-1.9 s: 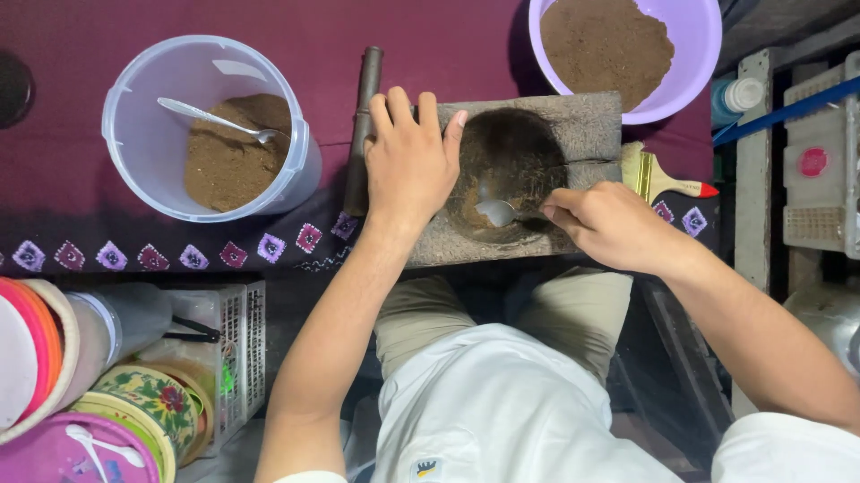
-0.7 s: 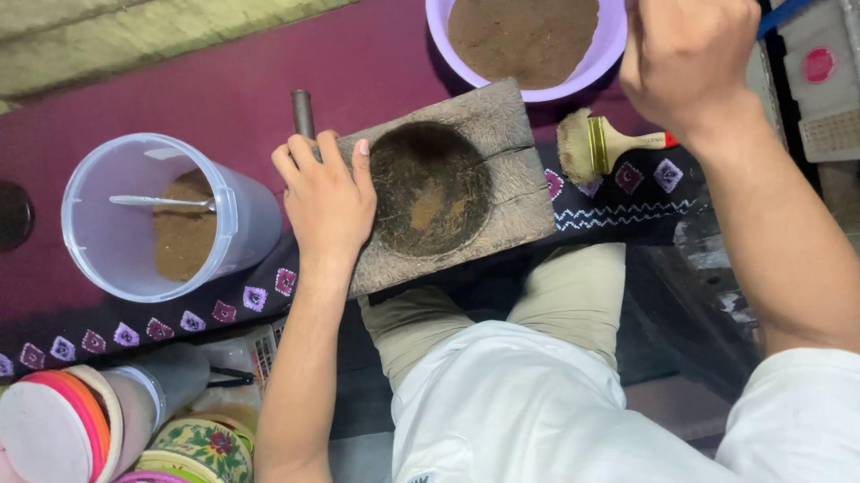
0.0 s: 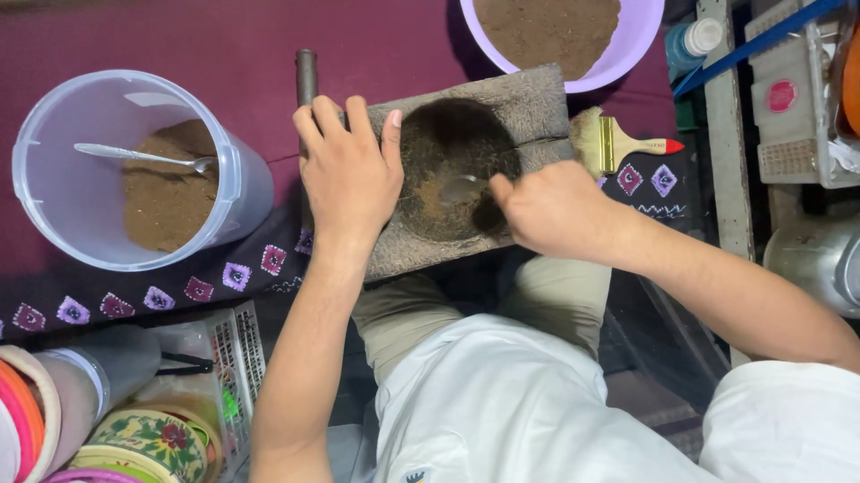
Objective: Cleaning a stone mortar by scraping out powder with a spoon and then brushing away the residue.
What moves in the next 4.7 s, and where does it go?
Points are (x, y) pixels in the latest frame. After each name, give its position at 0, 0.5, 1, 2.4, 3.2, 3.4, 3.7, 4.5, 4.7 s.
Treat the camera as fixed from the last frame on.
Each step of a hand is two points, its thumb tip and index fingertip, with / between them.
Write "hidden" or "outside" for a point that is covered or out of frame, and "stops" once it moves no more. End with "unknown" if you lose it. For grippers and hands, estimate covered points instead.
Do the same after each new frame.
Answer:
metal spoon: (489, 185) (472, 160) (481, 186) (475, 146) (497, 195) (606, 39) outside (468, 147) (476, 155)
right hand: (519, 198)/(515, 185) (510, 190)/(510, 185) (514, 201)/(511, 192) (507, 166)/(484, 146) (533, 171)/(530, 196) (658, 35)/(641, 48) outside (521, 169)/(481, 144) (524, 166)/(482, 150)

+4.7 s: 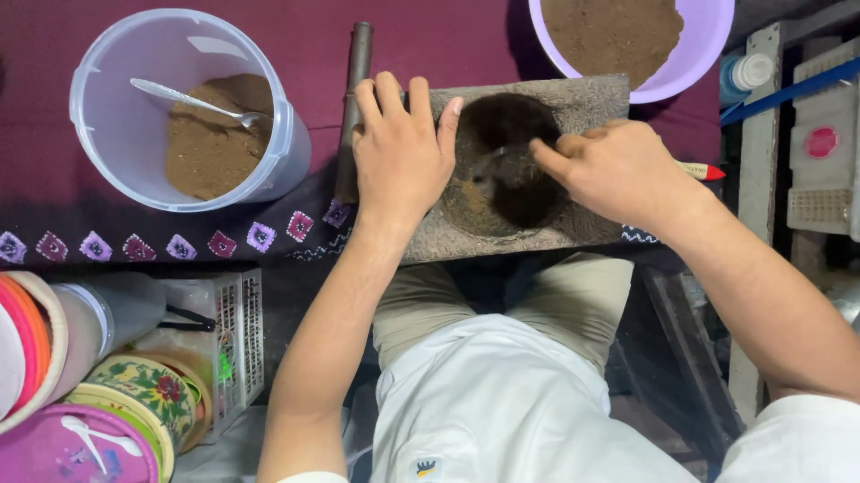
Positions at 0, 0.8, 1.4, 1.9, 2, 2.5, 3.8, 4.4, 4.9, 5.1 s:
metal spoon: (527, 150) (509, 183) (523, 207) (535, 162) (527, 194) (532, 163) (516, 213) (533, 211) (748, 55) (735, 9)
left hand: (456, 101)/(415, 104) (456, 97)/(418, 99) (458, 99)/(417, 98) (458, 99)/(417, 99) (457, 98)/(416, 97) (452, 100)/(413, 101) (457, 101)/(415, 105) (460, 95)/(421, 95) (460, 100)/(426, 90) (461, 99)/(425, 88)
right hand: (574, 168)/(534, 146) (551, 180)/(514, 171) (557, 211)/(556, 203) (584, 201)/(569, 187) (580, 203)/(566, 192) (583, 203)/(557, 176) (533, 223)/(557, 232) (567, 195)/(571, 224) (807, 57)/(773, 58) (762, 33)/(741, 36)

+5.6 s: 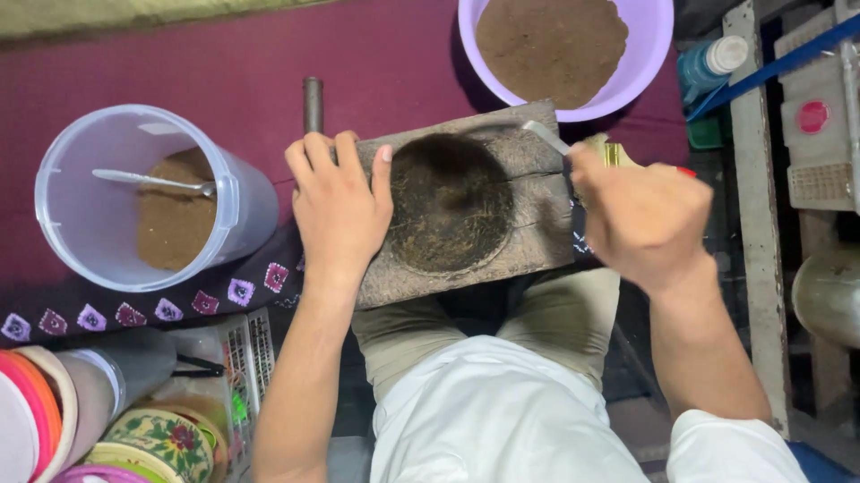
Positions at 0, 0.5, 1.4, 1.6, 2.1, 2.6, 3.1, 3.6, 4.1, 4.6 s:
metal spoon: (560, 146) (430, 195) (408, 248) (428, 256) (435, 279) (430, 249) (422, 224) (409, 214) (419, 232) (402, 223)
left hand: (385, 150)/(351, 150) (383, 165)/(347, 163) (378, 166)/(341, 173) stops
right hand: (605, 159)/(581, 138) (504, 220)/(476, 194) (501, 244)/(490, 231) (497, 248)/(505, 251) (526, 269)/(510, 257) (512, 267)/(503, 259) (493, 224)/(487, 217) (512, 205)/(472, 192) (517, 218)/(477, 201) (495, 217)/(463, 203)

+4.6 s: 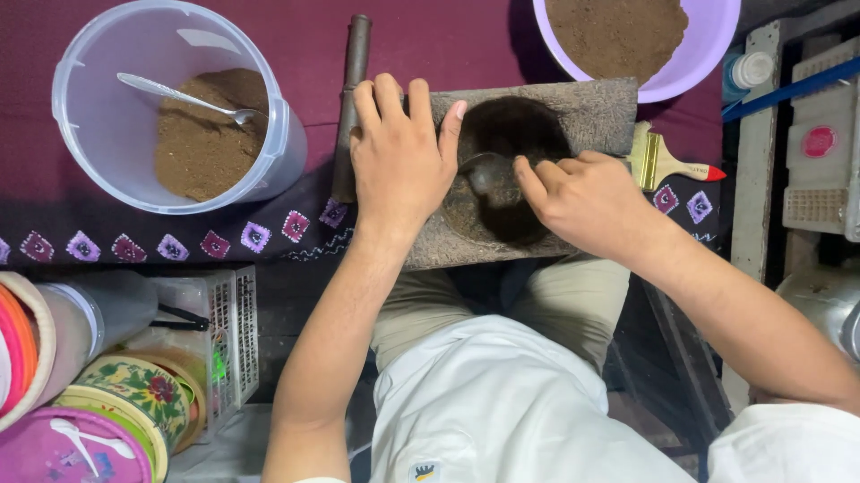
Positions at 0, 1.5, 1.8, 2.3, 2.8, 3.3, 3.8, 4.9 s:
metal spoon: (508, 161) (528, 206) (526, 212) (675, 72) (690, 36) (663, 29) stops
paintbrush with red-tipped handle: (662, 162) (662, 162) (662, 162) (662, 162) (662, 162) (662, 162) (663, 173) (605, 177)
left hand: (462, 104)/(417, 106) (466, 99)/(423, 100) (471, 102)/(430, 106) (471, 98)/(429, 96) (470, 99)/(432, 92) (469, 94)/(431, 87) (468, 92)/(427, 89) (463, 92)/(424, 99)
right hand: (557, 183)/(526, 165) (554, 201)/(548, 198) (556, 185)/(561, 213) (740, 77)/(723, 79) (711, 63)/(712, 63) (723, 113)/(757, 78) (705, 199)/(707, 178) (598, 254)/(589, 227)

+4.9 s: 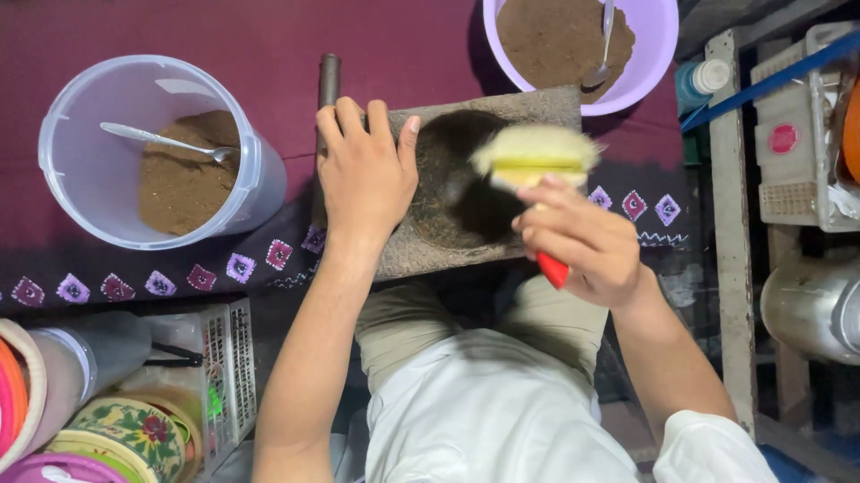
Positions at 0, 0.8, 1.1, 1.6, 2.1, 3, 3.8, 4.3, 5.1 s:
paintbrush with red-tipped handle: (542, 185) (458, 186) (456, 180) (466, 170) (462, 180) (487, 213) (464, 211) (462, 174) (512, 164)
left hand: (414, 117)/(382, 125) (366, 130)/(382, 109) (369, 136)/(383, 110) (364, 143)/(380, 112) stops
right hand: (539, 256)/(531, 232) (480, 219)/(453, 223) (494, 201)/(458, 212) (483, 204)/(470, 206) (496, 196)/(477, 197) (498, 205)/(500, 196) (484, 211)/(488, 206) (481, 188)/(484, 180) (522, 191)/(522, 183)

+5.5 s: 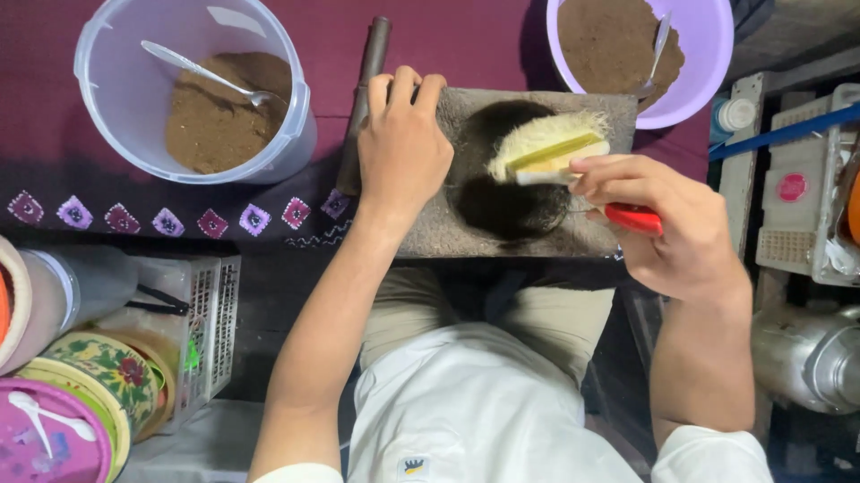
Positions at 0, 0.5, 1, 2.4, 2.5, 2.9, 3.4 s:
paintbrush with red-tipped handle: (564, 170) (534, 166) (541, 143) (534, 170) (548, 161) (555, 148) (587, 160)
left hand: (416, 119)/(438, 91) (422, 112)/(441, 88) (418, 115)/(439, 89) (420, 101)/(441, 81) (420, 101)/(440, 82) (420, 101)/(440, 82) (429, 88)/(442, 71)
right hand: (581, 205)/(581, 206) (551, 205)/(561, 211) (547, 184)/(550, 206) (554, 195)/(553, 223) (561, 193)/(560, 224) (560, 189)/(555, 219) (616, 198)/(620, 217)

